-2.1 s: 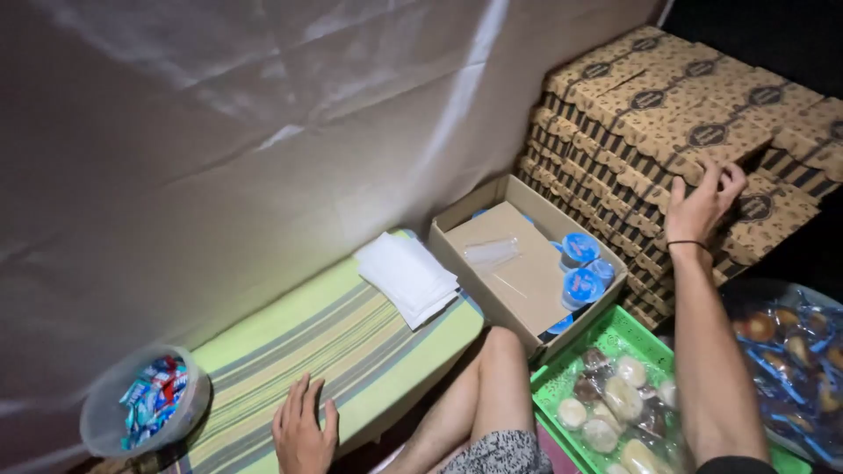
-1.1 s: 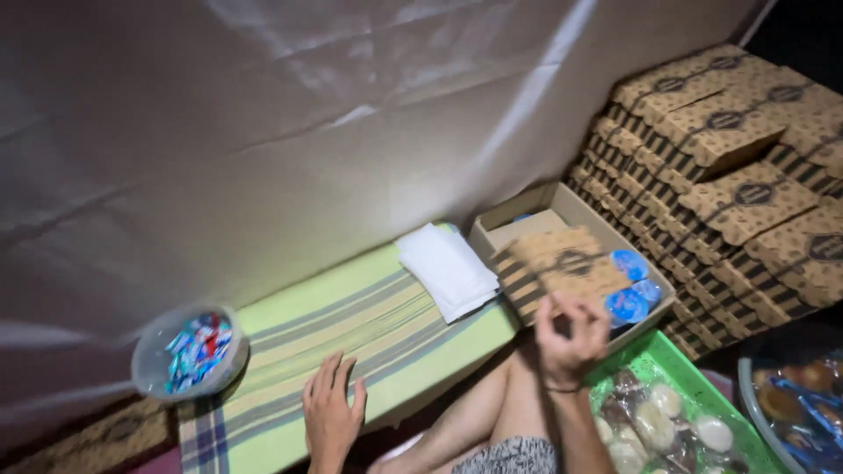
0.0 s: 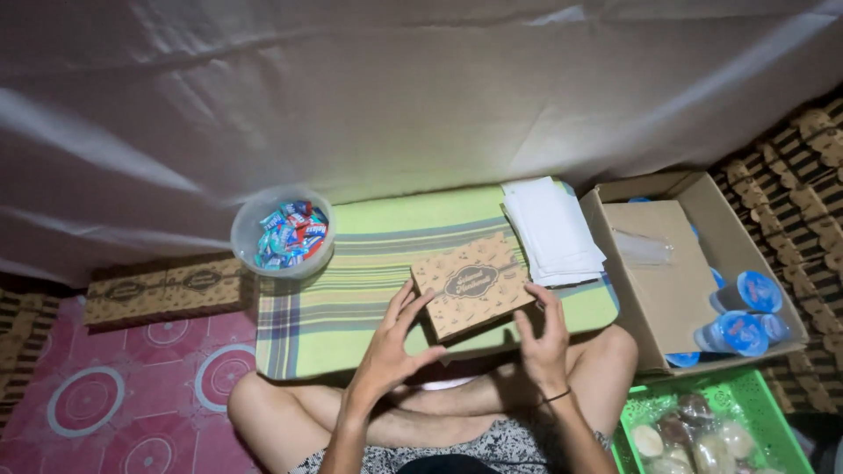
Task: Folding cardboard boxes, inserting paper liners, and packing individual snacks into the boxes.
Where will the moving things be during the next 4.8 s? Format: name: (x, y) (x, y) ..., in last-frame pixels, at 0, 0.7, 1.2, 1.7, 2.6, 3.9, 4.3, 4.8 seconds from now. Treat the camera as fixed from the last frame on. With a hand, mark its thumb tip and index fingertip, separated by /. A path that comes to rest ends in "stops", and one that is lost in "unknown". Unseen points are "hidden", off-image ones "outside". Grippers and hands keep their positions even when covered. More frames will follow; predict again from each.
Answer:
patterned brown cardboard snack box: (472, 286) (452, 305) (448, 310) (436, 290) (437, 287) (439, 285) (438, 282) (437, 274)
left hand: (446, 355)/(434, 293) (407, 356)/(404, 305) (420, 304)/(415, 274) (400, 261)/(371, 242) (428, 262)/(434, 268) (402, 301)/(379, 274) (391, 293)/(379, 270) (388, 297)/(376, 270)
right hand: (516, 314)/(528, 287) (486, 353)/(510, 299) (483, 358)/(504, 299) (473, 274)/(482, 260) (461, 270)/(445, 259) (487, 283)/(496, 252) (535, 238)/(542, 229) (552, 236)/(554, 238)

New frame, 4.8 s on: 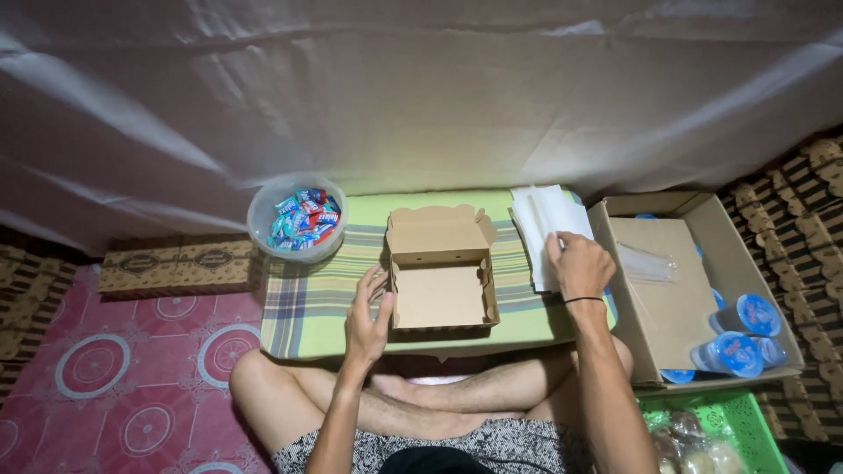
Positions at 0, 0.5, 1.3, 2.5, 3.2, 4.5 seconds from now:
white paper liner: (556, 229) (555, 221) (457, 276) (444, 329) (451, 297) (430, 294)
left hand: (390, 293)/(379, 267) (390, 293)/(377, 271) (436, 326)/(403, 285) (421, 324)/(413, 312) (475, 351)/(473, 337) (417, 294)/(407, 252)
right hand: (554, 235)/(557, 238) (574, 230)/(574, 228) (496, 308)/(497, 298) (506, 326)/(499, 311) (483, 361)/(473, 335) (474, 288)/(449, 266)

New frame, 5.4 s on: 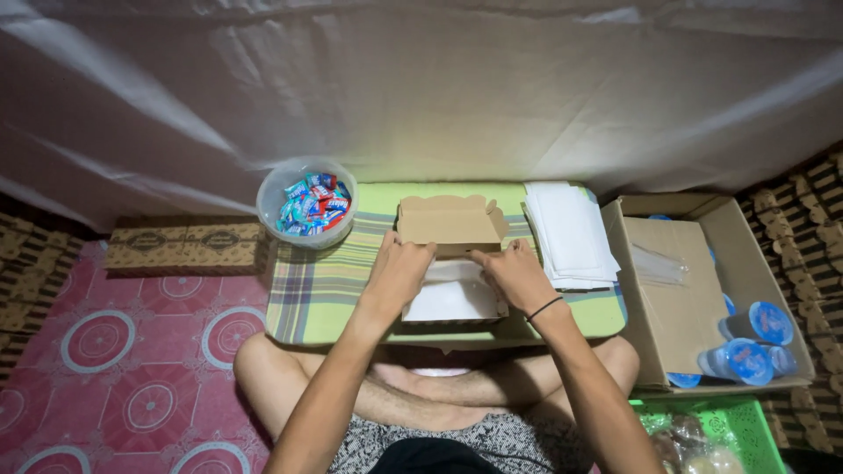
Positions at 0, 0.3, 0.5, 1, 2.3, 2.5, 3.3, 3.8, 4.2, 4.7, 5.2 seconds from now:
left hand: (420, 272)/(429, 254) (420, 273)/(427, 258) (422, 269)/(429, 259) (418, 277)/(436, 251) (413, 259)/(425, 256) (416, 255)/(427, 256) (429, 261)/(439, 259) (419, 288)/(434, 273) (413, 291)/(430, 276) (416, 288)/(428, 275) (419, 289)/(435, 275)
right hand: (487, 274)/(471, 259) (487, 271)/(472, 250) (492, 275)/(475, 252) (489, 267)/(476, 254) (486, 259)/(471, 246) (484, 269)/(470, 248) (470, 280)/(465, 271) (476, 285)/(467, 281) (479, 304)/(470, 279) stops

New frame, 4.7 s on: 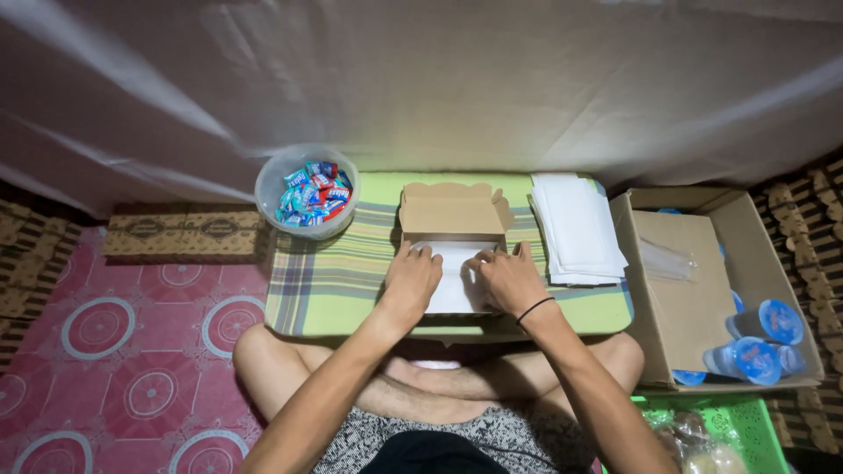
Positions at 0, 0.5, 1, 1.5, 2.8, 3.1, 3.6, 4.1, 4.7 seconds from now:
clear water cup with blue lid: (746, 359) (746, 359) (746, 359) (746, 359) (726, 344) (699, 312) (494, 300) (445, 299) (469, 313)
left hand: (417, 278)/(429, 265) (420, 279)/(437, 265) (418, 306)/(435, 265) (386, 263)/(370, 240) (402, 292)/(396, 263) (397, 289)/(393, 262) (455, 319)/(438, 278) (446, 320)/(423, 275) (451, 313)/(434, 270)
right hand: (487, 297)/(480, 270) (484, 291)/(479, 270) (486, 289)/(483, 278) (514, 264)/(514, 246) (716, 350)/(739, 334) (685, 315)/(735, 304) (509, 292)/(523, 264) (467, 302)/(484, 265) (486, 308)/(463, 283)

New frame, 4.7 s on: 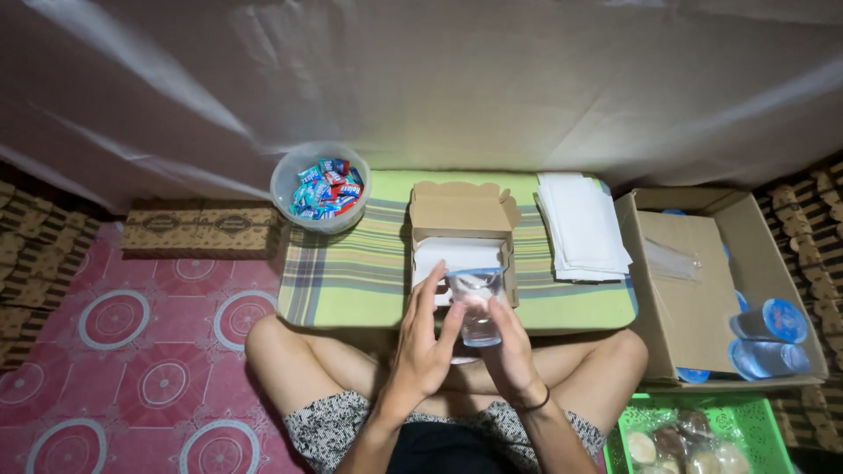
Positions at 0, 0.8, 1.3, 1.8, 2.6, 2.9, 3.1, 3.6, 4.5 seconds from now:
clear water cup with blue lid: (477, 305) (465, 312) (463, 298) (464, 303) (438, 276) (437, 275) (437, 276) stops
left hand: (459, 307)/(442, 264) (452, 292)/(449, 278) (430, 274)/(437, 256) (449, 272)/(453, 272) (430, 244)/(429, 247) (432, 247)/(430, 252) (429, 250)/(426, 254) (436, 250)/(437, 241) (381, 260)/(376, 248)
right hand: (492, 304)/(470, 279) (484, 303)/(459, 300) (481, 307)/(476, 275) (478, 295)/(477, 259) (435, 265)/(450, 245) (431, 270)/(447, 250) (434, 273)/(446, 253) (442, 261)/(450, 258) (656, 307)/(661, 302)

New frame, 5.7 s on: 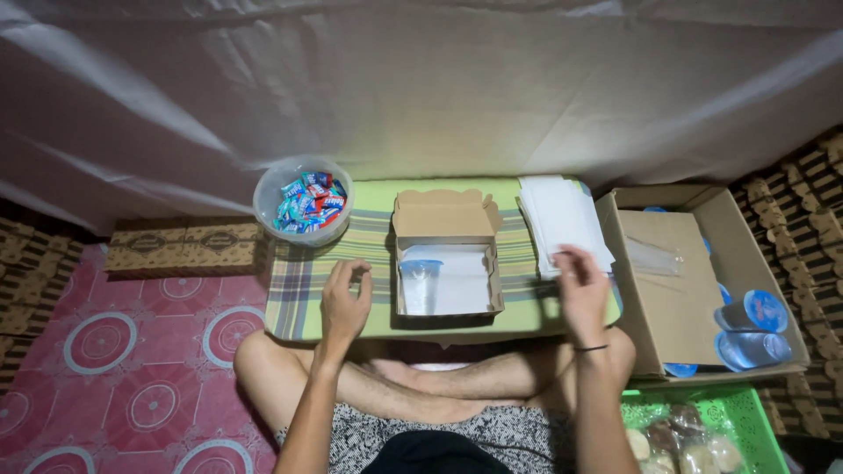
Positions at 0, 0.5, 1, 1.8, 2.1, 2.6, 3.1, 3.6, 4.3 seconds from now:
thin clear plastic straw: (555, 261) (439, 276) (439, 270) (470, 267) (468, 267) hidden hidden hidden hidden
left hand: (368, 274)/(370, 268) (426, 286)/(420, 280) (419, 269)/(409, 273) (380, 257)/(382, 251) (382, 252)/(388, 255) (407, 276)/(393, 242) (390, 269)/(388, 248) (379, 276)/(371, 255) (378, 277)/(376, 258)
right hand: (555, 259)/(558, 247) (456, 277)/(452, 275) (462, 272)/(463, 266) (476, 253)/(473, 249) (476, 255)/(468, 245) (501, 254)/(508, 232) (716, 338)/(725, 321) outside outside

